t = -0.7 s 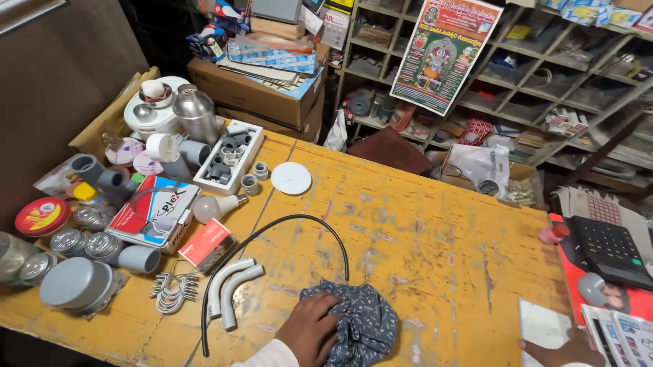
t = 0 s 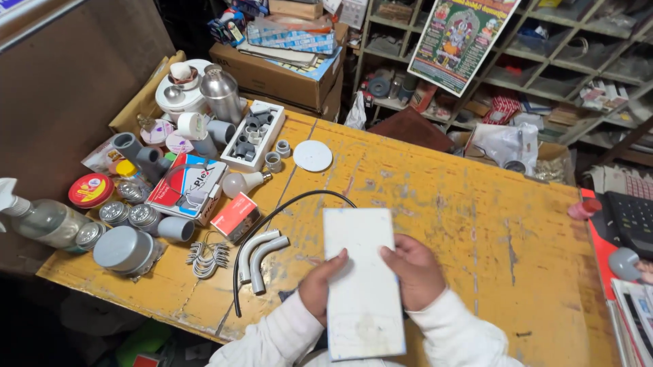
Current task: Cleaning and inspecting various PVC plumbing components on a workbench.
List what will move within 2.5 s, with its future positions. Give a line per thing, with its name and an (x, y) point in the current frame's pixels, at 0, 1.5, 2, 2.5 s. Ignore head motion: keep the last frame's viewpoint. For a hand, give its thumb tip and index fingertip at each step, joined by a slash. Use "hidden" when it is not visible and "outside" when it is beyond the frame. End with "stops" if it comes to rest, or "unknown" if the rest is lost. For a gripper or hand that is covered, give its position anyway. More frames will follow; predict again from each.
dark blue patterned cloth: hidden (338, 242) (319, 247) (301, 251)
flat white and blue rectangular board: (362, 282) (359, 202) (345, 254) (372, 220)
left hand: (343, 253)/(368, 254) (315, 216)/(359, 220) (340, 234)/(334, 208) (315, 296)/(340, 280)
right hand: (383, 252)/(374, 240) (352, 268)/(352, 240) unknown

